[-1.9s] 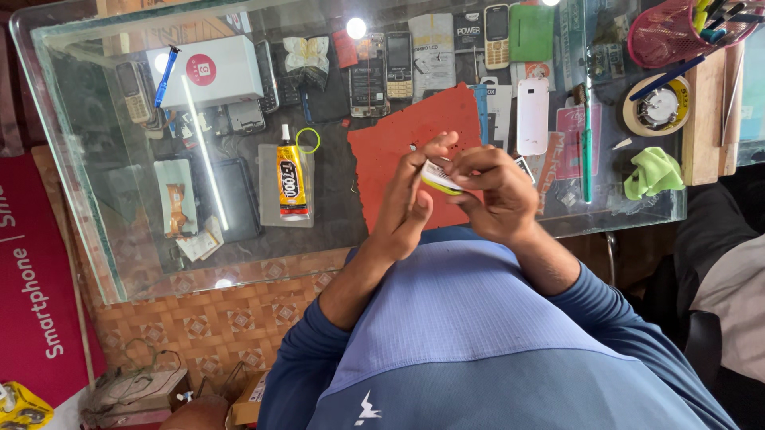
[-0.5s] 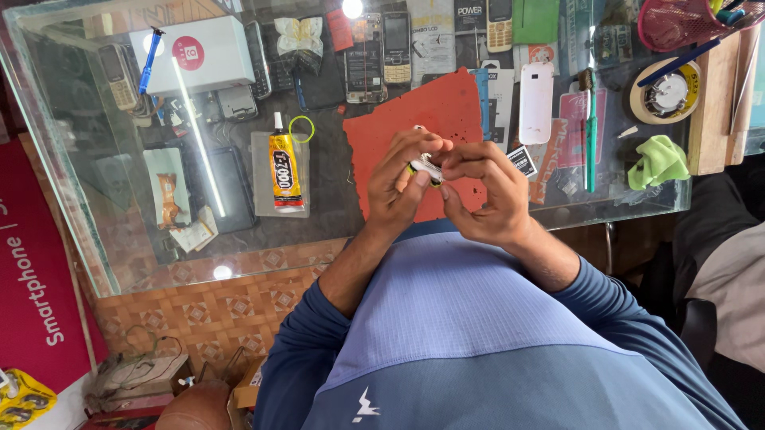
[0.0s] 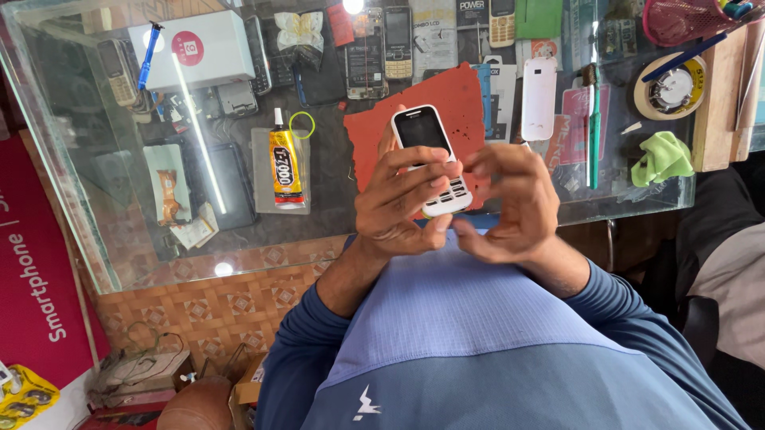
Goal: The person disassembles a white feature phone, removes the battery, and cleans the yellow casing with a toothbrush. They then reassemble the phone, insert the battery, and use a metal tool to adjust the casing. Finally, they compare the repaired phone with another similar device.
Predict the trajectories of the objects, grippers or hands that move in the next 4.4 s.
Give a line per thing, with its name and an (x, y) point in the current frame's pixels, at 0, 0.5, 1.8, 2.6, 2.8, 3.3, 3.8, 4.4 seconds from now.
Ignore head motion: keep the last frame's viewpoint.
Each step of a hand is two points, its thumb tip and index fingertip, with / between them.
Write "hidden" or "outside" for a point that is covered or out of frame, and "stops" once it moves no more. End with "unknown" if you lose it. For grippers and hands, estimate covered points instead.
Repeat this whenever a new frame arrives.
yellow-cased feature phone: (430, 161) (422, 145) (417, 155) (432, 160) (430, 157) (428, 153) stops
white phone front cover: (430, 159) (424, 142) (420, 152) (436, 156) (435, 155) (435, 151) (434, 148) (430, 146)
metal tweezers: (747, 81) (747, 81) (747, 81) (747, 81) (747, 81) (747, 81) (747, 81) (730, 64)
left hand: (448, 209)/(446, 179) (427, 209)/(372, 90) (426, 168)/(409, 113) (444, 181)/(425, 116) (448, 175)/(423, 115) (449, 169)/(421, 116) (443, 164)/(426, 118) (445, 162)/(424, 126)
right hand: (452, 212)/(487, 184) (442, 183)/(445, 149) (437, 177)/(425, 147) (446, 168)/(424, 135) (446, 168)/(423, 131) (439, 161)/(423, 131) (562, 122)/(556, 119) (722, 98)/(739, 83)

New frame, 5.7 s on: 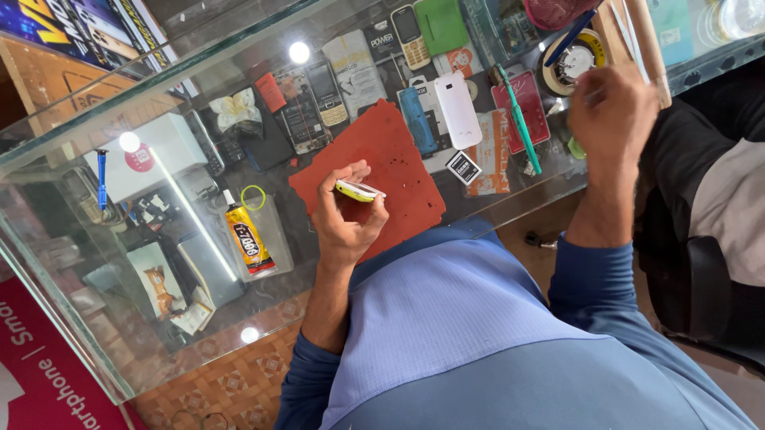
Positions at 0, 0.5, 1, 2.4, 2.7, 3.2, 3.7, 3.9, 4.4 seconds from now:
yellow-cased feature phone: (359, 192) (354, 195) (336, 195) (371, 199) (372, 203) (372, 201) (359, 198) (357, 202) (334, 200)
white phone front cover: (361, 188) (356, 192) (336, 190) (370, 196) (371, 200) (372, 198) (359, 195) (356, 198) (335, 198)
metal tweezers: (633, 42) (571, 78) (502, 119) (418, 188) (411, 203) (412, 184) (400, 236) (400, 239) (403, 180)
left hand: (381, 197)/(348, 169) (368, 201)/(338, 172) (354, 198)/(318, 179) (398, 194)/(368, 188) (395, 191)/(370, 190) (398, 195)/(369, 191) (400, 200)/(365, 184) (392, 197)/(358, 180) (323, 194)/(301, 168)
right hand: (596, 82)/(594, 84) (668, 28)/(670, 28) (499, 126)/(497, 122) (383, 196)/(394, 187) (382, 202)/(389, 197) (393, 192)/(398, 187) (370, 213)/(376, 209) (368, 216)/(375, 210) (405, 191)/(388, 190)

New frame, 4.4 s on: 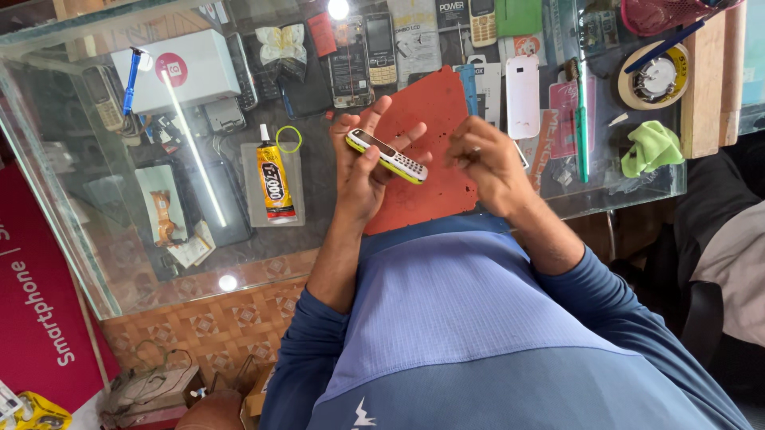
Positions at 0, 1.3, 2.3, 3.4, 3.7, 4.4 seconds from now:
yellow-cased feature phone: (387, 156) (392, 170) (406, 191) (411, 193) (411, 184) (392, 191)
white phone front cover: (388, 154) (392, 170) (405, 190) (409, 191) (407, 184) (389, 191)
metal tweezers: (469, 152) (462, 139) (500, 155) (490, 143) (479, 187) (446, 175)
left hand: (378, 147)/(361, 114) (374, 144)/(396, 115) (430, 195)/(426, 146) (432, 190)/(436, 145) (420, 167)/(416, 131) (400, 158)/(395, 149)
right hand: (461, 165)/(445, 159) (472, 139)/(460, 138) (475, 154)/(485, 144) (468, 148)/(466, 145) (448, 170)/(454, 172) (428, 178)/(430, 175)

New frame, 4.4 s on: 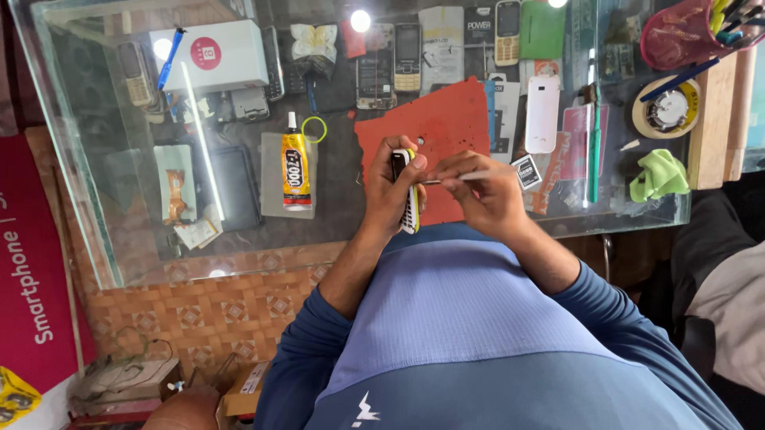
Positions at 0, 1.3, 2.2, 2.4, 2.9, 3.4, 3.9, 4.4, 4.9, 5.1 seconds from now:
yellow-cased feature phone: (408, 190) (408, 185) (411, 178) (414, 191) (425, 223) (429, 223) (425, 218) (420, 215) (426, 224) (429, 223)
white phone front cover: (404, 190) (385, 197) (434, 164) (466, 138) (455, 133) stops
metal tweezers: (466, 177) (578, 115) (562, 142) stops
left hand: (419, 158)/(414, 150) (376, 151)/(398, 137) (365, 153)/(390, 130) (404, 176)/(403, 142) (432, 209)/(427, 156) (436, 210)/(430, 156) (430, 204)/(429, 157) (429, 195)/(425, 153) (420, 194)/(453, 185) (428, 203)/(456, 191)
right hand: (445, 180)/(448, 177) (566, 129)/(575, 121) (459, 180)/(456, 173) (480, 151)/(483, 145) (428, 195)/(425, 183) (440, 186)/(442, 181) (460, 172)/(456, 173) (471, 185)/(474, 174) (482, 186)/(483, 181) (475, 192)/(471, 181)

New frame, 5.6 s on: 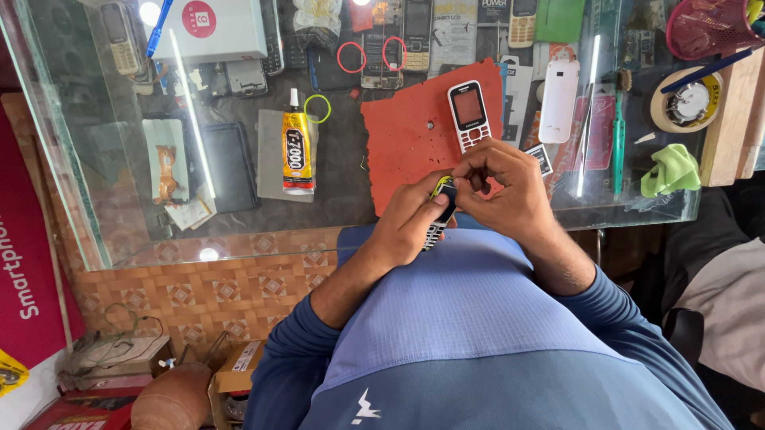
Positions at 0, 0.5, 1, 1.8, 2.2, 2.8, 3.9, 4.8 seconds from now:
yellow-cased feature phone: (439, 213) (442, 209) (436, 215) (440, 210) (443, 207) (445, 204) (422, 164) (420, 163)
left hand: (444, 195)/(465, 181) (446, 196)/(463, 178) (437, 190)/(468, 174) (445, 191)/(465, 180) (447, 192)/(469, 173) (449, 186)/(468, 181) (387, 134)/(431, 112) (385, 133)/(427, 114)
right hand: (458, 182)/(462, 173) (459, 182)/(461, 174) (472, 181)/(473, 171) (460, 180)/(456, 170) (460, 176)/(461, 166) (459, 173)/(458, 166) (450, 193)/(449, 169) (430, 208)/(429, 171)

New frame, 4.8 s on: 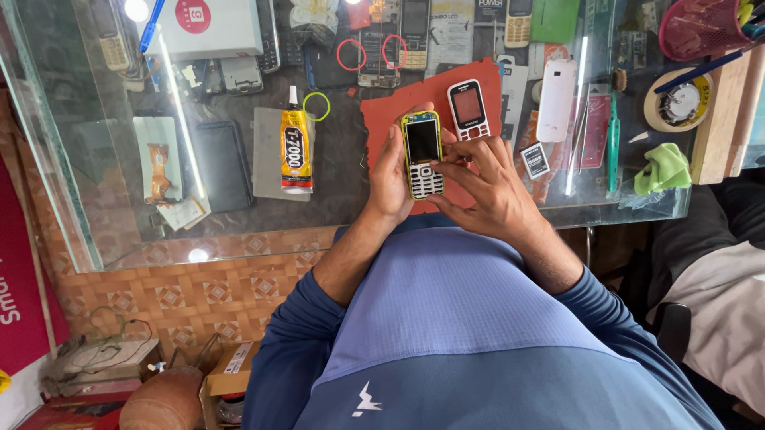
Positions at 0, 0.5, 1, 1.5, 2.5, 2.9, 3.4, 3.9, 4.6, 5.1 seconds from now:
yellow-cased feature phone: (423, 155) (417, 154) (428, 146) (425, 148) (409, 141) (416, 154) (430, 156) (426, 143) (433, 151) (433, 151)
black and white phone battery: (535, 160) (543, 158) (549, 155) (548, 148) (517, 155) (529, 129) hidden hidden (550, 131) (550, 131)
white phone back cover: (556, 100) (556, 100) (556, 100) (556, 100) (556, 100) (573, 102) (583, 98) stops
left hand: (388, 124)/(431, 105) (376, 124)/(429, 116) (394, 118)/(440, 111) (394, 121)/(435, 117) (379, 115)/(416, 108) (380, 127)/(424, 117) (387, 130)/(436, 108) (395, 116)/(415, 91) (451, 179)/(401, 91) (455, 176)/(399, 95)
right hand: (433, 201)/(433, 163) (531, 151)/(548, 147) (535, 157)/(559, 138) (529, 154)/(558, 136) (509, 152)/(519, 128) (508, 151)/(516, 126) (486, 178)/(494, 93) (485, 171)/(483, 104) (474, 198)/(485, 190) (482, 181)/(493, 176)

